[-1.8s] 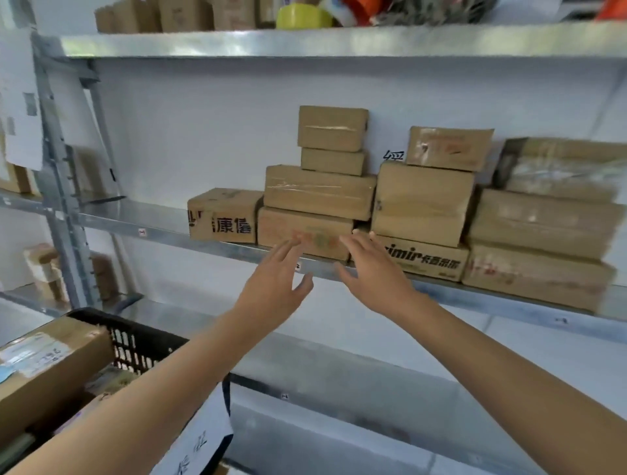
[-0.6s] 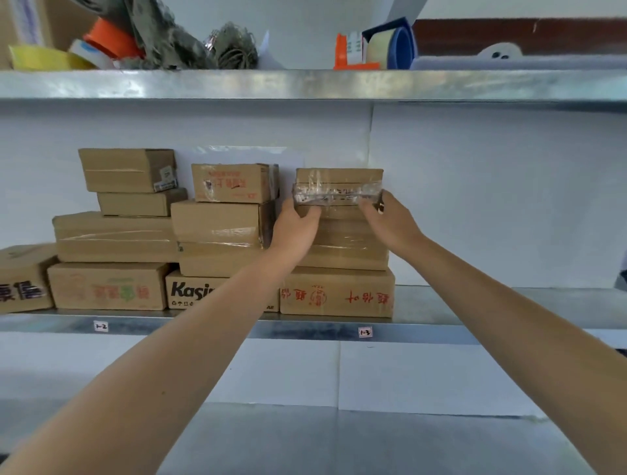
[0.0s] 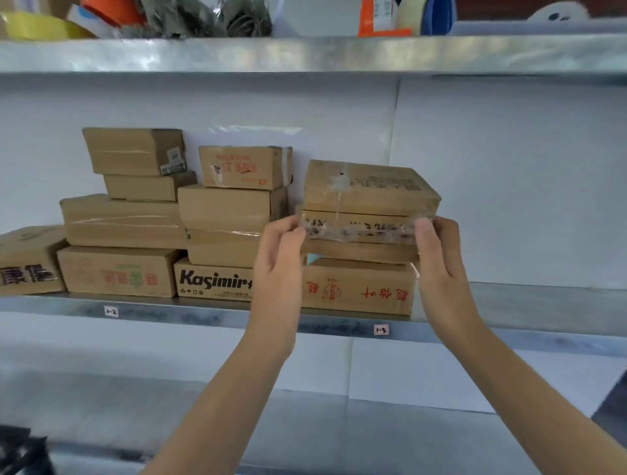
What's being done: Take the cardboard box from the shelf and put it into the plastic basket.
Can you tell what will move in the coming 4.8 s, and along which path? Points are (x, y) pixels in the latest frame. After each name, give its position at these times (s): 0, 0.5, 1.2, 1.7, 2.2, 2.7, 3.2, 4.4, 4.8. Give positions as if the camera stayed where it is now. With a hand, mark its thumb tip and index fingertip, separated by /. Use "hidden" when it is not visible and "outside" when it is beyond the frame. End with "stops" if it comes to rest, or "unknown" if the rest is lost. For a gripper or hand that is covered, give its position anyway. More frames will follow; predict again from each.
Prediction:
small taped cardboard box with blue note: (368, 204) (237, 366) outside outside hidden hidden hidden hidden hidden
left hand: (301, 230)/(313, 220) (186, 378)/(210, 376) outside outside unknown
right hand: (424, 219)/(410, 220) (301, 361)/(311, 368) outside outside outside unknown

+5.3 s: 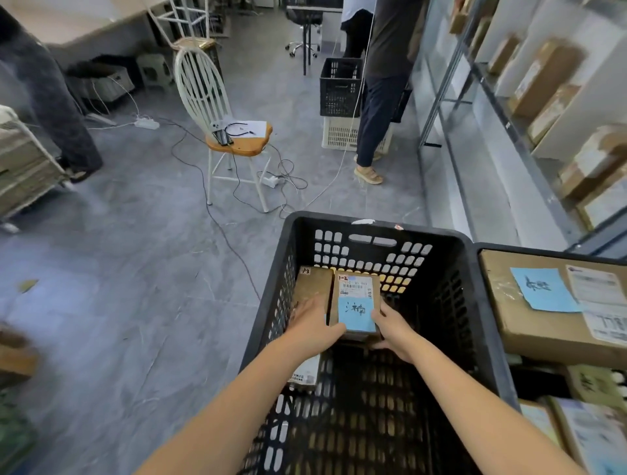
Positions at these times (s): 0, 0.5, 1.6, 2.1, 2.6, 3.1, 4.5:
left hand: (343, 323)/(321, 290) (379, 335)/(370, 294) unknown
right hand: (371, 310)/(374, 294) (384, 319)/(380, 288) unknown

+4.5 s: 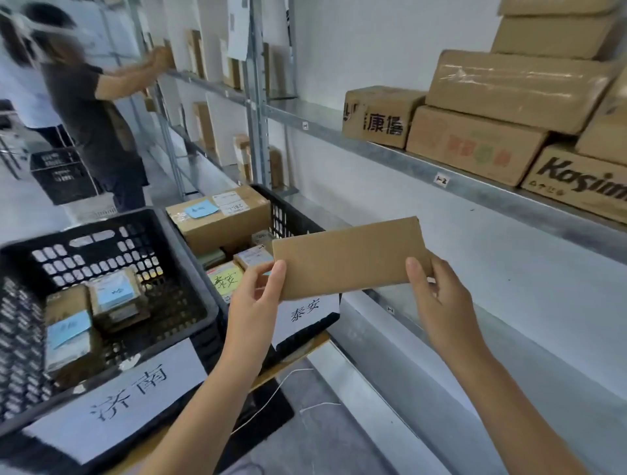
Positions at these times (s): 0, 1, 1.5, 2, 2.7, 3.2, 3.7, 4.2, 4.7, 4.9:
long cardboard box with green note: (351, 258) (148, 243) (100, 259) (67, 268) (101, 291) (127, 318) (141, 277) (156, 287) (141, 279) (152, 286)
left hand: (278, 260)/(285, 260) (71, 285)/(84, 280) (3, 284)/(18, 284) outside/(6, 285) (38, 253)/(57, 264) (76, 301)/(80, 302) (100, 284)/(100, 274) (109, 282)/(107, 275) (103, 274)/(102, 261) (102, 258)/(102, 240)
right hand: (411, 261)/(404, 253) (185, 228)/(201, 223) (146, 270)/(148, 239) (77, 240)/(122, 230) (89, 288)/(108, 303) (106, 310)/(125, 328) (129, 272)/(145, 284) (156, 286)/(162, 281) (141, 279)/(138, 260) (133, 258)/(127, 230)

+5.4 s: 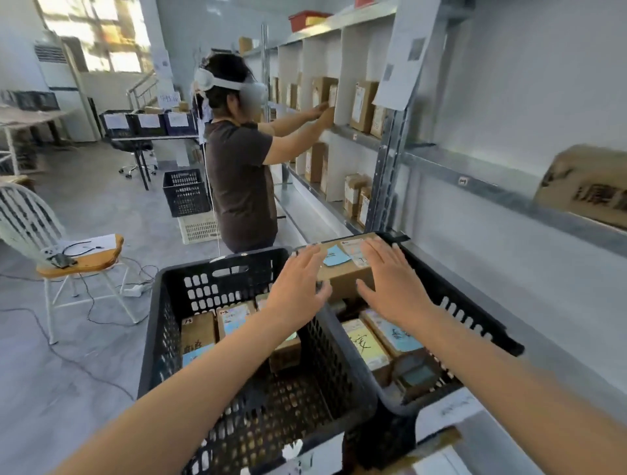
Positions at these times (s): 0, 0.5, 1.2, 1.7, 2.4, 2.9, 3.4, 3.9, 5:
wide cardboard box with red print and yellow note: hidden hidden hidden hidden hidden hidden outside (599, 429) (277, 320)
left hand: (329, 277)/(325, 244) outside unknown
right hand: (354, 278)/(363, 235) outside unknown

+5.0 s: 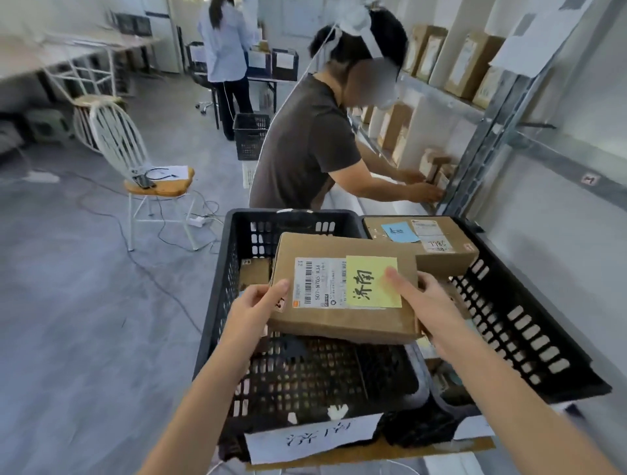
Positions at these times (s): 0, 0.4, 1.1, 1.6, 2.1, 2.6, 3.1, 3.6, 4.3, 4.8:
wide cardboard box with red print and yellow note: (343, 288) (313, 308) (311, 336) (310, 342) (312, 359) (309, 344) (311, 339) (295, 345) (301, 346) (301, 346)
left hand: (286, 279)/(288, 290) (236, 278)/(241, 286) (246, 272)/(251, 265) (247, 274)/(251, 267) (249, 277)/(252, 269) (249, 278)/(252, 269) (250, 277)/(252, 270) (255, 276)/(259, 269) (268, 284)/(274, 276) (378, 226)/(380, 201)
right hand: (385, 271)/(399, 270) (327, 285)/(361, 269) (330, 318)/(360, 312) (324, 328)/(372, 313) (328, 357)/(342, 357) (326, 344)/(331, 344) (332, 341)/(339, 345) (309, 362)/(322, 365) (334, 319)/(336, 302) (435, 237)/(436, 216)

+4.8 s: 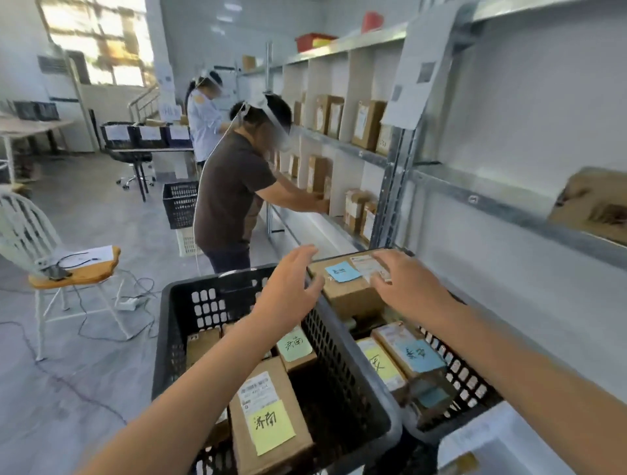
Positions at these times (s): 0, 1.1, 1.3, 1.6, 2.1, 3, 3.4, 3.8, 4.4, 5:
small cardboard box with red print and pink note: hidden hidden hidden hidden hidden (582, 394) (428, 375) (321, 363) (274, 342) (276, 334)

